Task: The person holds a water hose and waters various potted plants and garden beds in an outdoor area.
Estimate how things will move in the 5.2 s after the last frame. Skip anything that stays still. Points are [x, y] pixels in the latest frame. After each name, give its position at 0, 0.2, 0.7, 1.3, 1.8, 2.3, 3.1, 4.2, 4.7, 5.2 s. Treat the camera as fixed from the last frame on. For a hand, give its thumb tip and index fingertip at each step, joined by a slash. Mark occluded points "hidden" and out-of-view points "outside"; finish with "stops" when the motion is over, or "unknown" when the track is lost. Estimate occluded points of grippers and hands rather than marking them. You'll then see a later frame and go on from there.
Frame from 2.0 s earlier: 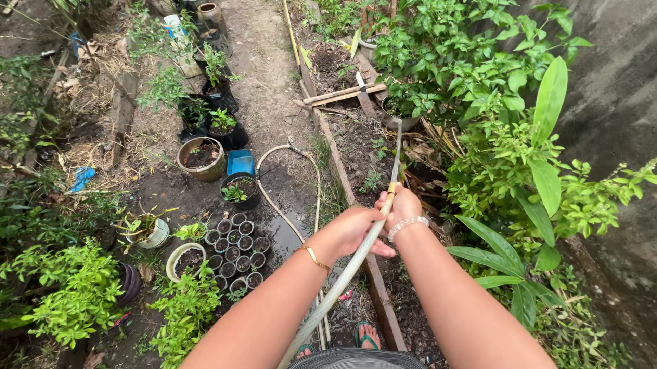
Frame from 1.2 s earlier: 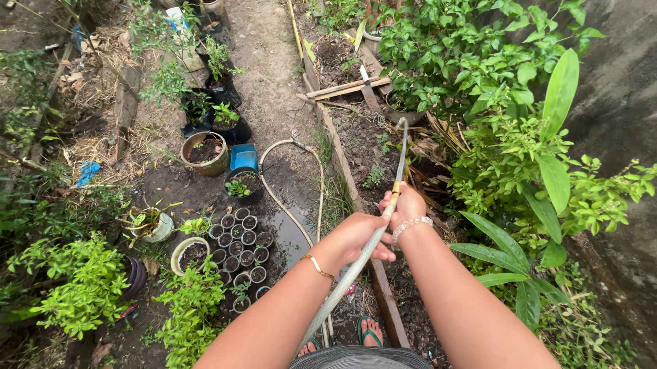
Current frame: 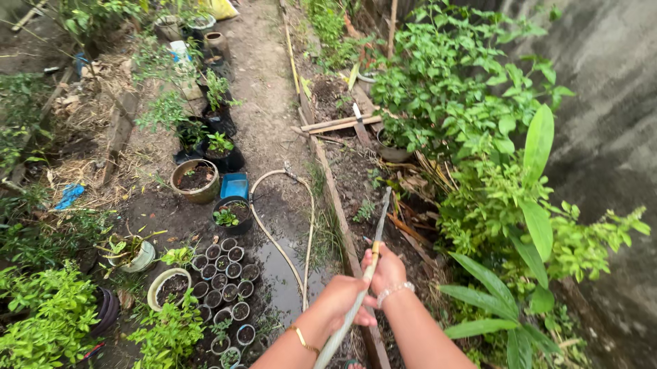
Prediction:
white garden hose with brass tip: [355, 305] [354, 309] [333, 303] [335, 318] [345, 318] [354, 321] [348, 323] [322, 294] [317, 296] [326, 310]
left hand: [366, 278]/[371, 290] [364, 279]/[369, 291] [357, 251]/[358, 256] [354, 260]/[352, 267] [365, 266]/[364, 271] [377, 270]/[374, 277] [371, 270]/[363, 281] [348, 225]/[353, 234] [338, 227]/[340, 236] [351, 247]/[353, 257]
right hand: [381, 243]/[374, 246] [377, 243]/[370, 247] [349, 243]/[344, 245] [347, 253]/[344, 258] [357, 259]/[354, 263] [372, 265]/[368, 268] [366, 266]/[362, 268] [344, 225]/[339, 227] [335, 222]/[330, 228] [347, 247]/[343, 249]

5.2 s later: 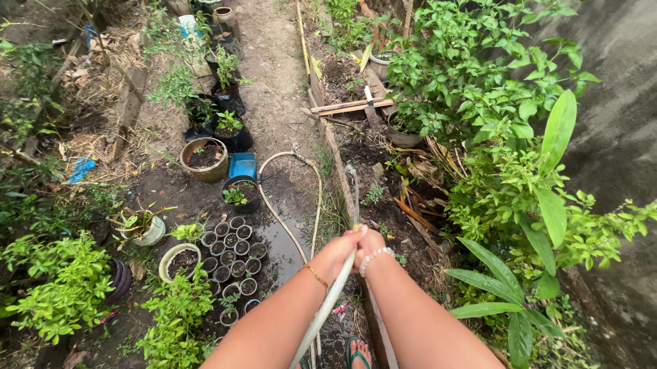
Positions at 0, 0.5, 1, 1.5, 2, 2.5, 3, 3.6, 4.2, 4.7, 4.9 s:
white garden hose with brass tip: [338, 287] [332, 297] [320, 324] [332, 359] outside outside outside outside outside outside outside
left hand: [365, 226]/[366, 237] [362, 239]/[365, 250] [356, 259]/[359, 268] [368, 297]/[370, 304] [375, 342]/[377, 349] outside outside outside outside outside outside
right hand: [360, 227]/[355, 229] [357, 237]/[354, 240] [351, 254]/[348, 256] [363, 292]/[359, 293] [362, 330]/[361, 335] outside outside outside outside outside outside

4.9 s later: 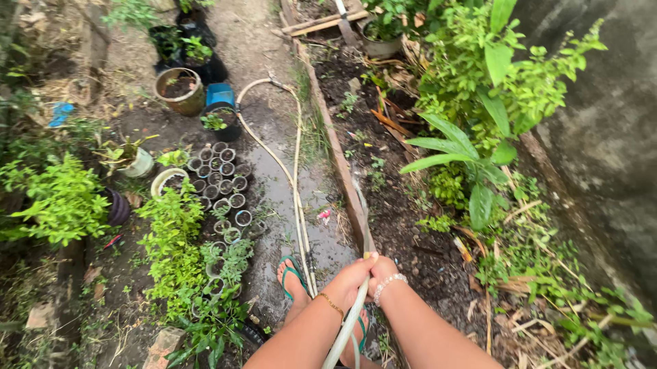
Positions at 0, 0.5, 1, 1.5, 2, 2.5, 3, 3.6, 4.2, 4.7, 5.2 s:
white garden hose with brass tip: [352, 316] [369, 323] [381, 320] [371, 287] [283, 224] [143, 213] [101, 244] [172, 128] [157, 23] [146, 14] outside
left hand: [375, 255]/[379, 263] [405, 270]/[404, 279] [424, 275]/[424, 285] [397, 234]/[401, 240] [267, 166]/[272, 179] [64, 176]/[90, 173] [19, 244]/[38, 231] [110, 125]/[117, 118] outside [101, 16]/[114, 14] outside
right hand: [367, 254]/[364, 258] [395, 267]/[393, 269] [416, 273]/[412, 273] [395, 227]/[390, 231] [273, 160]/[269, 164] [102, 175]/[99, 180] [49, 237]/[46, 245] [112, 111]/[112, 114] [94, 4]/[101, 9] outside outside

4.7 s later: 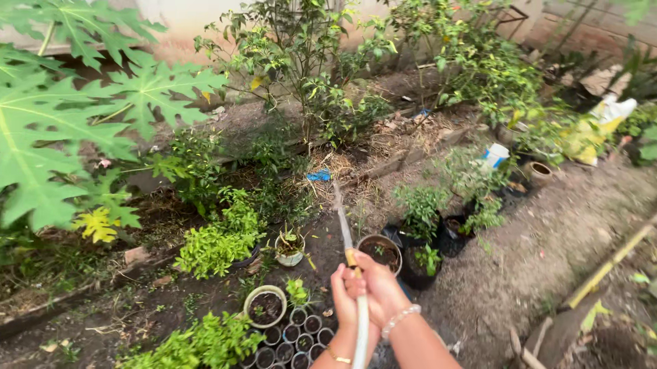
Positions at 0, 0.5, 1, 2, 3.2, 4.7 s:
white garden hose with brass tip: [362, 320] [399, 240] [435, 219] [455, 219] [444, 231] [454, 222]
left hand: [338, 264]/[347, 277] [380, 208]/[390, 215] [410, 193]/[421, 197] [430, 180]/[440, 184] [425, 188]/[430, 194] [442, 185]/[445, 191]
right hand: [357, 252]/[350, 255] [390, 199]/[388, 202] [413, 185]/[414, 191] [427, 179]/[429, 184] [418, 188]/[419, 192] [439, 186]/[438, 188]

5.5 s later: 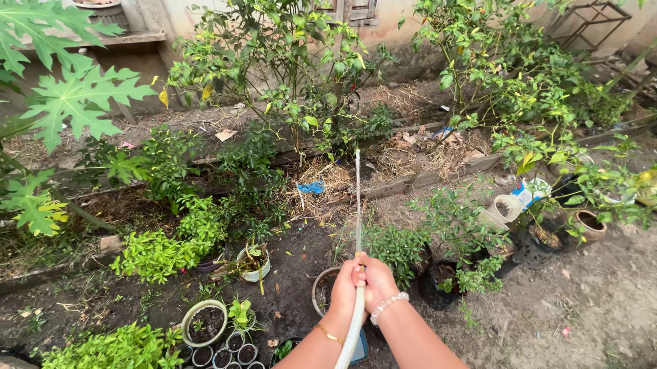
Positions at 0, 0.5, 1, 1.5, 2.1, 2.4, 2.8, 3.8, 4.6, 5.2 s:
white garden hose with brass tip: [356, 318] [364, 322] [361, 321] [353, 322] [353, 321] [331, 323] [295, 338] [317, 346] [322, 357] outside
left hand: [355, 259]/[356, 268] [363, 265]/[363, 275] [361, 263]/[362, 273] [351, 262]/[353, 269] [346, 268]/[350, 275] [318, 270]/[322, 278] [273, 293]/[278, 296] [296, 296]/[300, 304] [303, 303]/[306, 313] [355, 335]/[354, 346]
right hand: [363, 255]/[358, 258] [370, 260]/[366, 264] [369, 258]/[365, 261] [359, 257]/[355, 260] [353, 262]/[350, 266] [327, 265]/[324, 270] [279, 285]/[278, 291] [305, 288]/[302, 295] [309, 296]/[307, 302] [361, 328]/[358, 334]

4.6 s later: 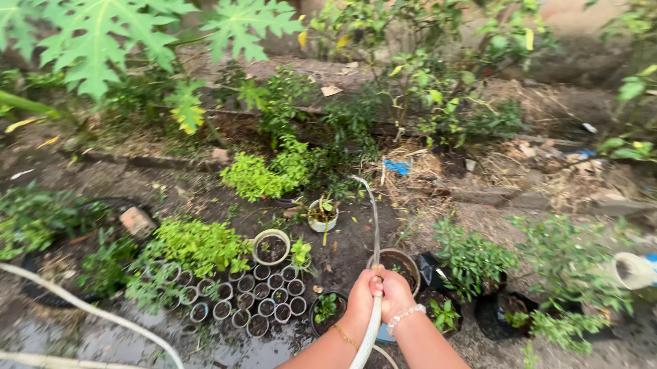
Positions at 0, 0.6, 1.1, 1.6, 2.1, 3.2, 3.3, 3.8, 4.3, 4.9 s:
white garden hose with brass tip: [374, 325] outside outside outside outside outside outside outside outside outside
left hand: [373, 270]/[374, 280] [409, 322]/[405, 331] [427, 363]/outside outside outside outside outside outside outside outside
right hand: [379, 266]/[375, 271] [416, 318]/[412, 323] [437, 363]/[433, 366] outside outside outside outside outside outside outside

